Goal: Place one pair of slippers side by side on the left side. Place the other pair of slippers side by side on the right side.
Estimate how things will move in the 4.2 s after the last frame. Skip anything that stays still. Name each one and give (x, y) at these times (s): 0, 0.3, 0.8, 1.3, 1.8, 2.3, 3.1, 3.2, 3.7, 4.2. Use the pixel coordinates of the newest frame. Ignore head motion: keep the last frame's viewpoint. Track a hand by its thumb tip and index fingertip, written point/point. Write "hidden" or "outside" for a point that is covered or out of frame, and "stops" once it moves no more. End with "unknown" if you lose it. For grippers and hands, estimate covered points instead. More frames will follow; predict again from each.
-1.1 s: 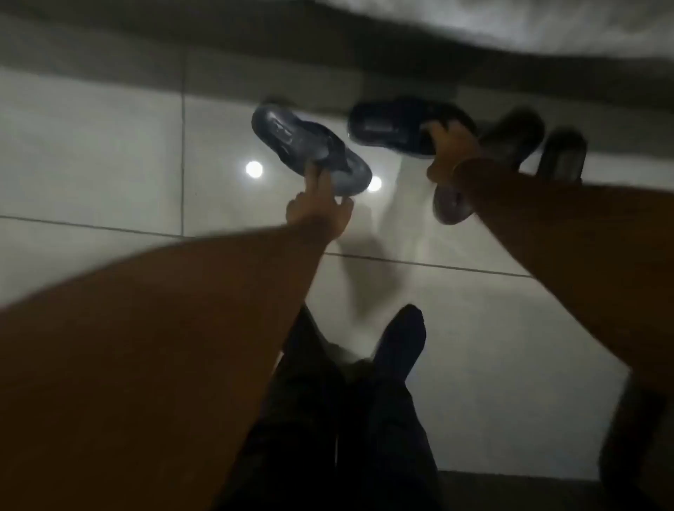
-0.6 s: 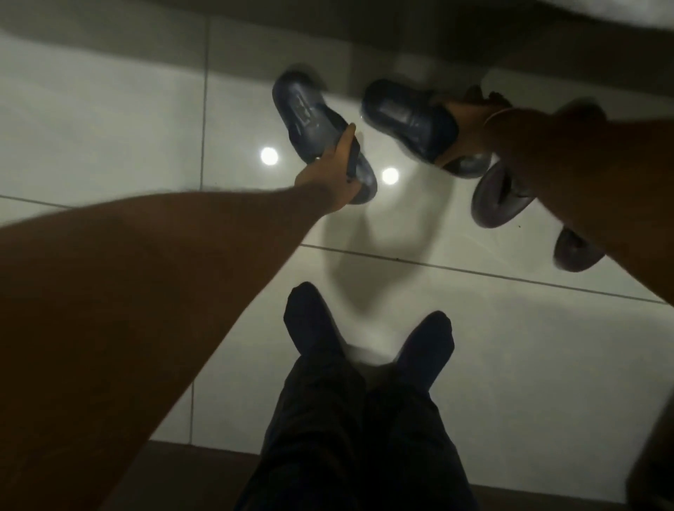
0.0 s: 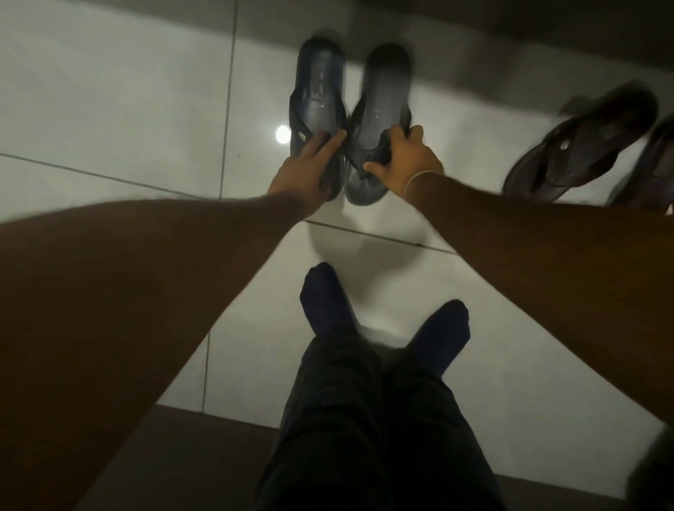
navy blue flip-flop: (318, 116) (309, 123) (298, 141) (296, 140) (308, 129) stops
navy blue flip-flop: (378, 124) (368, 132) (355, 151) (355, 148) (369, 141) stops
dark brown flip-flop: (579, 148) (579, 148) (579, 148) (579, 148) (579, 148) (579, 148) (579, 148) (584, 152) (562, 185) (557, 194)
dark brown flip-flop: (650, 174) (650, 174) (650, 174) (650, 174) (650, 174) (650, 174) outside outside outside outside
left hand: (329, 186)/(340, 130) (310, 188)/(329, 137) (293, 210)/(317, 158) (298, 211)/(318, 157) (332, 203)/(336, 150) (451, 258)/(467, 202) (550, 223)/(552, 175) (578, 194)/(590, 142) (561, 227)/(566, 207) (559, 245)/(567, 218)
right hand: (366, 168)/(390, 137) (354, 175)/(375, 148) (345, 193)/(367, 167) (345, 189)/(365, 163) (381, 186)/(408, 136) (559, 242)/(611, 199) (643, 227)/outside (641, 219)/(665, 194) (622, 223)/(644, 201) (606, 240)/(625, 222)

